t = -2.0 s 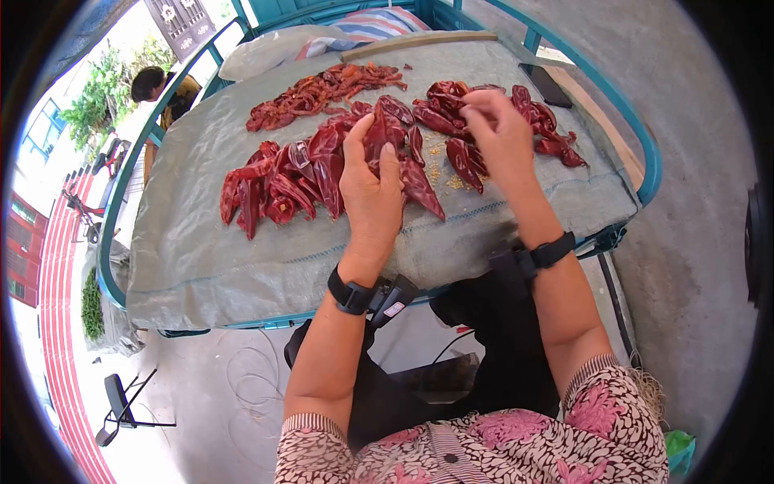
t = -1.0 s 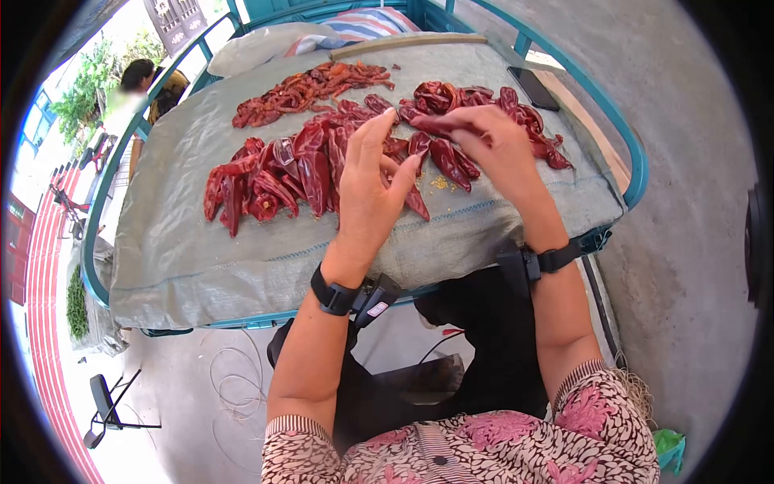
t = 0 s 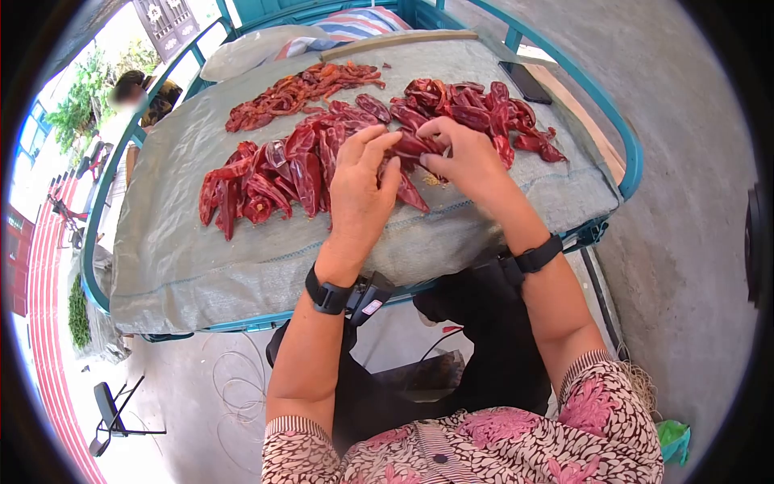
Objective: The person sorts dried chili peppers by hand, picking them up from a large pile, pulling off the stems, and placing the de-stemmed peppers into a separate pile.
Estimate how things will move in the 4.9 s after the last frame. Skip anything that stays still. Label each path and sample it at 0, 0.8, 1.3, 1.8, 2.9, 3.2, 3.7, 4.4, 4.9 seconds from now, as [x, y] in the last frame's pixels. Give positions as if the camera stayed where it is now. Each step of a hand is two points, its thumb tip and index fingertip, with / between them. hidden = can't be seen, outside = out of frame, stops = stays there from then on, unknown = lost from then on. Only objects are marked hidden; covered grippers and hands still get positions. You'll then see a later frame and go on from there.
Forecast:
pointed dark red dried chili: [414, 145] [399, 140] hidden hidden hidden hidden hidden hidden hidden
narrow red dried chili: hidden hidden hidden [382, 138] [379, 122] hidden hidden hidden hidden
glossy curved red dried chili: hidden hidden hidden hidden hidden [447, 117] [403, 132] [398, 142] hidden
left hand: [389, 158]/[395, 137] [396, 170]/[407, 150] [400, 177]/[408, 153] [382, 147]/[363, 117] [345, 102]/[349, 90] [391, 109]/[392, 92] [377, 123]/[384, 115] [379, 122]/[386, 109] [386, 129]/[386, 110]
right hand: [421, 163]/[422, 139] [427, 129]/[428, 112] [413, 125]/[424, 107] [397, 158]/[409, 132] [477, 159]/[480, 133] [454, 127]/[458, 94] [426, 123]/[430, 103] [461, 138]/[462, 119] [418, 114]/[413, 99]

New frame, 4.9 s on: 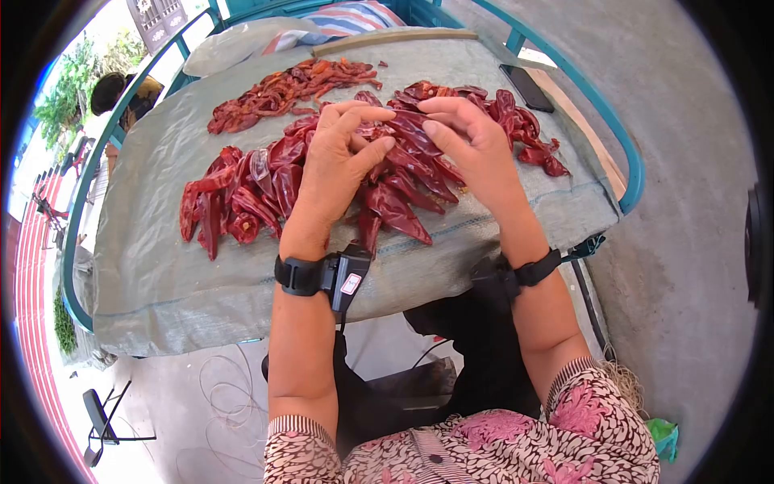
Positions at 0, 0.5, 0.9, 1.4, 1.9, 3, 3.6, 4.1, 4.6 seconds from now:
flat red dried chili: [405, 123] [372, 96] hidden hidden hidden hidden hidden hidden hidden
long smooth red dried chili: hidden hidden hidden hidden hidden [437, 103] [440, 81] [388, 120] hidden
tapered dull red dried chili: hidden hidden hidden hidden hidden [450, 79] [456, 61] [439, 85] hidden
left hand: [389, 142]/[390, 120] [354, 114]/[352, 94] [374, 122]/[371, 100] [361, 118]/[363, 103] [376, 131]/[382, 119] [362, 123]/[358, 101] [418, 159]/[419, 124] [368, 118]/[363, 122] [378, 127]/[377, 105]
right hand: [427, 127]/[421, 109] [448, 141]/[450, 122] [441, 133]/[441, 112] [439, 110]/[444, 72] [417, 113]/[405, 95] [437, 120]/[441, 96] [439, 100]/[448, 77] [429, 119]/[426, 102] [456, 106]/[450, 97]

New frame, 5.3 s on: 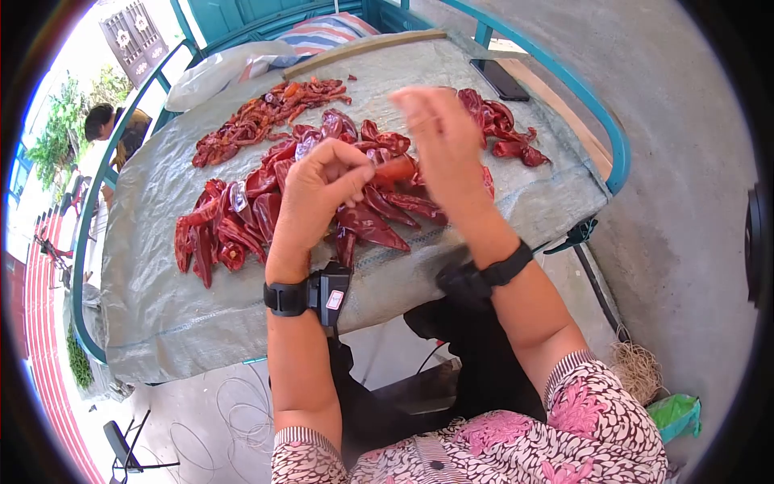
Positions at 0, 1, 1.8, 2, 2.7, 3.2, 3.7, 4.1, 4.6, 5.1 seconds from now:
pointed bright red dried chili: [487, 183] [477, 184] [437, 175] [437, 175] hidden hidden hidden hidden hidden hidden
large wide red dried chili: hidden hidden hidden hidden [371, 155] [403, 178] stops
thin pale-tipped dried chili: hidden hidden hidden hidden hidden hidden [418, 104] [404, 106] [400, 104] [402, 120]
left hand: [367, 171]/[364, 166] [341, 152]/[351, 138] [336, 150]/[348, 140] [337, 150]/[350, 139] [354, 164]/[347, 121] [333, 143]/[334, 114] [336, 150]/[348, 128] stops
right hand: [405, 104]/[402, 97] [469, 158]/[477, 138] [454, 140]/[452, 111] [455, 141]/[451, 119] [405, 174]/[388, 155] [437, 149]/[424, 125] [451, 121]/[434, 90] [431, 112]/[413, 102] [421, 107]/[409, 91] [435, 109]/[437, 97]

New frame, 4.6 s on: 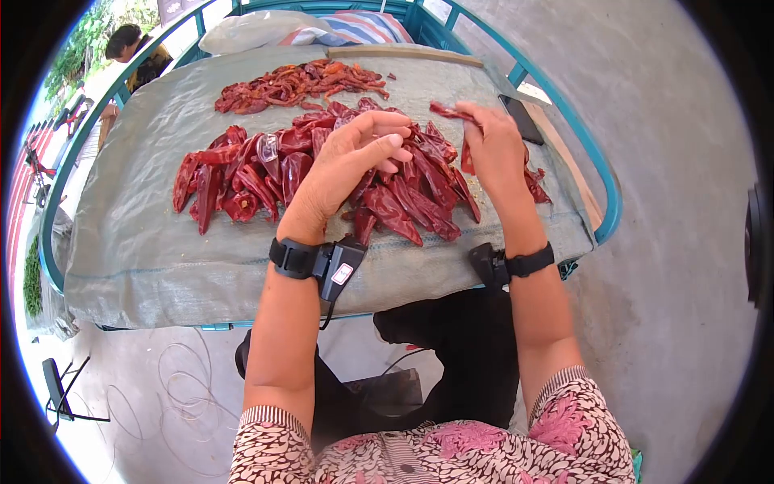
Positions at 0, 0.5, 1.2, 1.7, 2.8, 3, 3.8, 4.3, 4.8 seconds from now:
thin pale-tipped dried chili: [451, 113] [454, 127] [435, 136] [435, 136] hidden hidden hidden hidden hidden
short bright red dried chili: hidden hidden [477, 154] [482, 154] [482, 181] [482, 181] hidden hidden hidden
large glossy red dried chili: hidden hidden hidden hidden hidden hidden [459, 145] [443, 151] [446, 152]
left hand: [395, 134]/[406, 124] [394, 130]/[407, 119] [379, 122]/[394, 113] [378, 123]/[393, 114] [433, 147]/[433, 130] [435, 134]/[431, 115] [446, 126]/[442, 130] [438, 124]/[431, 107] [449, 133]/[450, 127]
right hand: [467, 122]/[460, 104] [483, 127]/[486, 117] [479, 166]/[483, 143] [488, 163]/[490, 152] [516, 171]/[516, 147] [526, 191]/[522, 163] [495, 154]/[488, 143] [529, 191]/[522, 181] [490, 150]/[496, 136]

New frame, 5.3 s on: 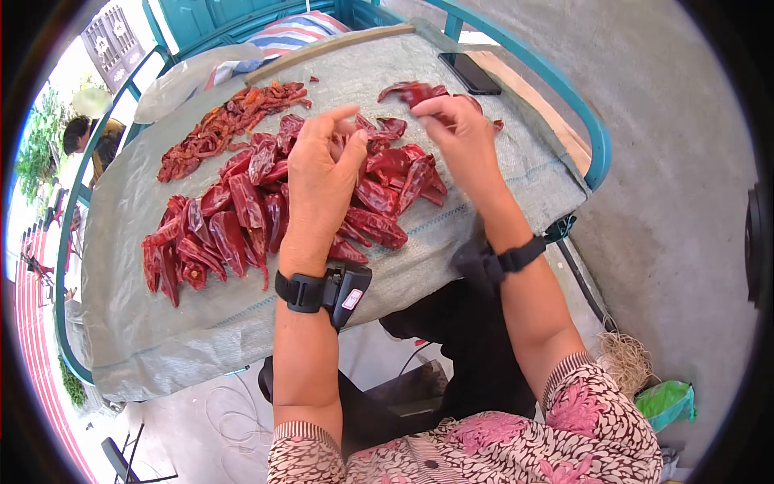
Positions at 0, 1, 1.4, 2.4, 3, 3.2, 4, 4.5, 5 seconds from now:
hooked dark red dried chili: [398, 88] [398, 88] [398, 88] hidden [382, 97] [384, 98] hidden hidden hidden
red dried chili with orange end: hidden hidden hidden hidden hidden hidden hidden [440, 114] [411, 108]
left hand: [357, 132]/[354, 119] [351, 139]/[350, 118] [347, 140]/[347, 122] [334, 136]/[328, 93] [351, 151]/[355, 112] [391, 184]/[401, 149] [401, 209]/[409, 185] [401, 203]/[405, 180] [392, 178]/[389, 163]
right hand: [421, 119]/[417, 110] [415, 106]/[410, 97] [417, 97]/[398, 87] [394, 94]/[390, 85] [398, 97]/[389, 88] [401, 103]/[393, 94] [441, 94]/[445, 83] [448, 128]/[431, 104] [404, 74]/[407, 73]

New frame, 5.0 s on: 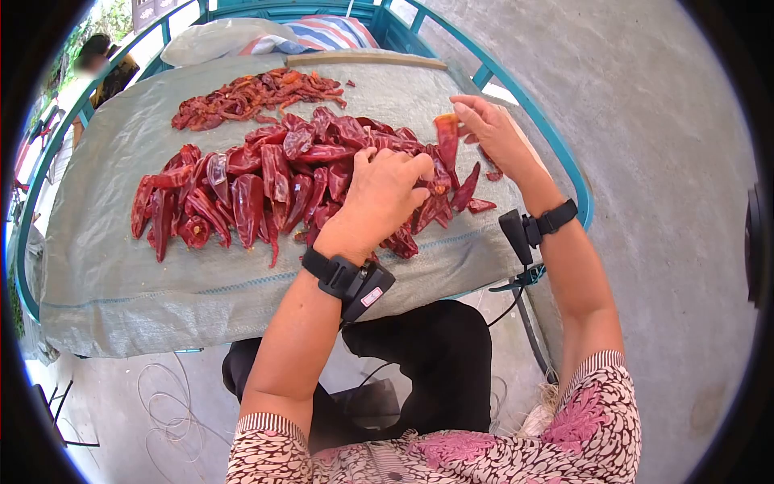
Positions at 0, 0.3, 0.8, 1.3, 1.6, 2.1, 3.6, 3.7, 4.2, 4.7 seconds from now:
red dried chili with orange end: [447, 139] [427, 156] [427, 156] [427, 156] [427, 156] [427, 156] [427, 156] [427, 156] [427, 156] [424, 147]
small wrinkled red dried chili: hidden [488, 148] [470, 130] [459, 144] stops
left hand: [421, 194]/[423, 180] [419, 179]/[419, 163] [409, 171]/[413, 156] [409, 169]/[417, 161] [430, 185]/[432, 162] [421, 197]/[428, 175] [416, 200]/[424, 182] stops
right hand: [456, 108]/[452, 108] [481, 153]/[485, 139] [469, 153]/[459, 135] [488, 142]/[488, 125] [470, 177]/[481, 166] [489, 165]/[497, 152] [473, 168]/[474, 155] [447, 178]/[449, 159] [464, 164]/[475, 147] [434, 164]/[439, 145]

